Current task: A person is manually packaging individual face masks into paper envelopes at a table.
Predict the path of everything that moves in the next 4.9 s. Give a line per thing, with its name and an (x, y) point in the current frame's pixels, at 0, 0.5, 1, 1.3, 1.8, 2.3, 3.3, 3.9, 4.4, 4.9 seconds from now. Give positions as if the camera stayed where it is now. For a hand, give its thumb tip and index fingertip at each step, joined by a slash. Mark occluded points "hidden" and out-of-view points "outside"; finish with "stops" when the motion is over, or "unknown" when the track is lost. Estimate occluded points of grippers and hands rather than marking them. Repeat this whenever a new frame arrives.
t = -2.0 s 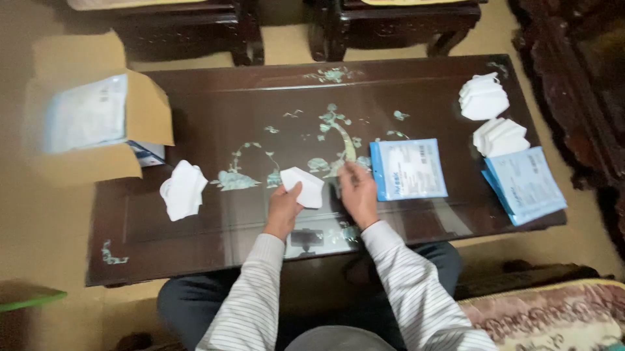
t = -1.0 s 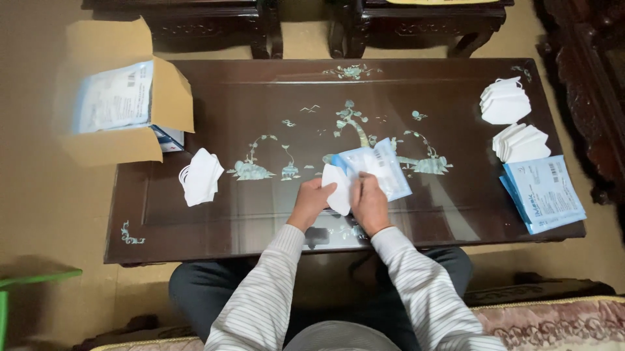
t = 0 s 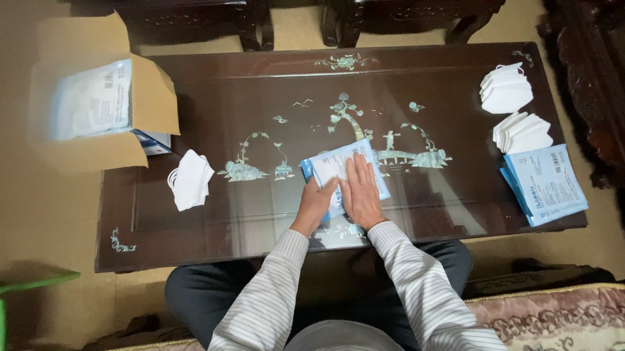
blue and white mask pouch: (345, 177) (345, 177) (345, 178) (363, 174) (423, 166) stops
white folded face mask: (189, 181) (189, 181) (189, 181) (189, 181) (189, 181) (193, 177) (313, 182) (315, 161) (315, 166) (316, 187)
left hand: (345, 169)/(322, 172) (330, 180)/(327, 184) (321, 178)/(316, 177) (295, 180)/(288, 176) (290, 179)/(288, 176) (199, 191)/(175, 189) (296, 187)/(292, 183) (310, 171)/(309, 174) (312, 175)/(311, 175) (305, 172)/(306, 166)
right hand: (342, 182)/(349, 159) (341, 182)/(345, 160) (333, 185)/(340, 162) (350, 178)/(358, 159) (413, 168)/(418, 151) (411, 168)/(416, 153) (319, 189)/(320, 172) (326, 167)/(325, 169) (322, 174)/(322, 177) (326, 180)/(328, 172)

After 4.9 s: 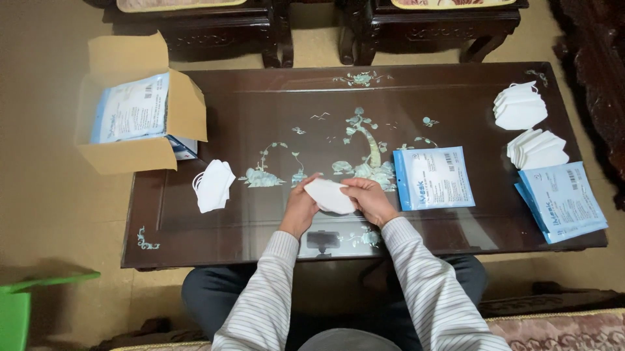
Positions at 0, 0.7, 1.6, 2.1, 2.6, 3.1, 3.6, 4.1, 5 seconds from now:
blue and white mask pouch: (434, 177) (434, 177) (359, 187) (363, 187) (363, 185) (363, 185) (376, 187) (442, 183) (441, 182)
left hand: (321, 180)/(321, 175) (332, 180)/(328, 181) (327, 188)/(324, 189) (344, 173)/(344, 180) (356, 190)/(349, 191) (356, 183)/(340, 183) (314, 188)/(309, 184) (304, 187)/(300, 182) (215, 198)/(205, 198)
right hand: (340, 189)/(342, 182) (402, 183)/(417, 173) (338, 197)/(342, 197) (360, 188)/(370, 168) (359, 191)/(367, 169) (356, 192)/(360, 172) (360, 190)/(370, 169) (430, 181)/(443, 163) (428, 181)/(440, 167)

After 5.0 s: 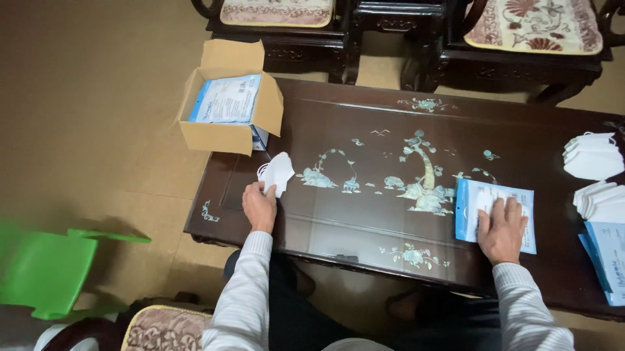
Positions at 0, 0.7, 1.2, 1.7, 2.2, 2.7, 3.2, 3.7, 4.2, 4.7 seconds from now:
blue and white mask pouch: (495, 214) (495, 214) (495, 214) (495, 214) (495, 214) (495, 214) (496, 215) (439, 208) (406, 212) (406, 210)
white folded face mask: (276, 175) (384, 197) (386, 187) (388, 188) (381, 208) (381, 202) (382, 203) (402, 216) (379, 216) hidden
left hand: (274, 188)/(265, 186) (371, 197)/(366, 200) (379, 195)/(377, 199) (381, 197)/(379, 199) (374, 199)/(376, 192) (379, 194)/(378, 195) (380, 195)/(380, 194) (400, 211)/(395, 211) (376, 195)/(378, 201) (409, 203)/(384, 202)
right hand: (482, 212)/(496, 201) (393, 204)/(394, 196) (387, 198)/(388, 202) (388, 200)/(388, 202) (390, 206)/(391, 200) (460, 201)/(470, 195) (465, 215)/(476, 217) (427, 214)/(430, 212) (404, 209)/(419, 194) (406, 212)/(418, 192)

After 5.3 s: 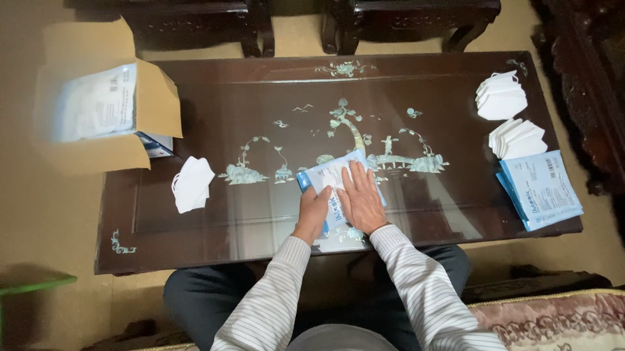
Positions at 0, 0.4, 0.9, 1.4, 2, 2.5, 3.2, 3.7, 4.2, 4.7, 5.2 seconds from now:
blue and white mask pouch: (341, 188) (342, 189) (422, 171) stops
white folded face mask: (191, 185) (191, 185) (191, 185) (192, 179) (195, 180) (311, 175) (315, 168) (317, 177) (316, 187) stops
left hand: (338, 180)/(321, 184) (306, 180)/(295, 177) (295, 185)/(292, 181) (197, 196)/(175, 190) (192, 191)/(191, 194) (299, 171)/(301, 174) (312, 178)/(311, 179) (313, 186)/(314, 182) (285, 168)/(308, 167) (316, 177)/(310, 176) (317, 178)/(313, 179)
right hand: (338, 191)/(342, 168) (335, 191)/(345, 168) (416, 168)/(426, 151) (417, 169)/(424, 156) (416, 171)/(437, 155) (317, 182)/(317, 184) (319, 182)/(319, 183) (328, 181)/(327, 183) (326, 180)/(330, 174) (397, 166)/(406, 156) (399, 174)/(405, 174)

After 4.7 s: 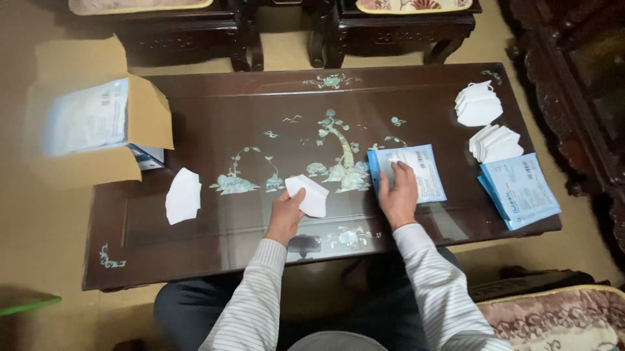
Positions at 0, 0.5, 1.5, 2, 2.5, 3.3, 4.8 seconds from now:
blue and white mask pouch: (407, 174) (408, 176) (330, 194) (330, 193) (330, 191) (330, 194) (402, 181)
left hand: (306, 186)/(301, 186) (307, 187)/(303, 189) (298, 174)/(301, 183) (326, 187)/(317, 185) (324, 190)/(319, 192) (294, 190)/(287, 190) (192, 207)/(166, 206)
right hand: (384, 173)/(392, 163) (386, 181)/(392, 181) (326, 194)/(334, 174) (326, 197)/(333, 174) (327, 197)/(331, 175) (320, 199)/(325, 177) (392, 180)/(398, 164)

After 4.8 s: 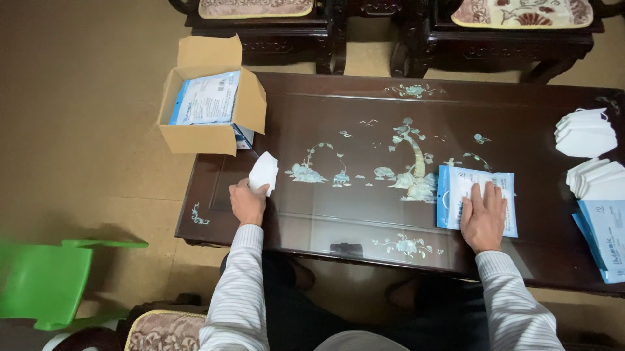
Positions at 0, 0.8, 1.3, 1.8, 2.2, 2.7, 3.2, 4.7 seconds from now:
blue and white mask pouch: (476, 200) (476, 200) (476, 200) (476, 200) (476, 200) (476, 200) (478, 201) (404, 202)
white folded face mask: (263, 173) (288, 164) (373, 180) (374, 177) (371, 181) (367, 191) (372, 193) (372, 199)
left hand: (268, 187)/(248, 182) (286, 179)/(280, 180) (357, 174)/(359, 179) (370, 187)/(363, 188) (366, 192)/(365, 192) (367, 187)/(363, 187) (367, 189)/(364, 188) (369, 183)/(366, 191)
right hand: (465, 199)/(475, 184) (459, 198)/(483, 182) (380, 187)/(380, 186) (380, 188)/(380, 189) (380, 192)/(377, 192) (380, 191)/(385, 188) (441, 205)/(460, 195) (402, 200)/(416, 186)

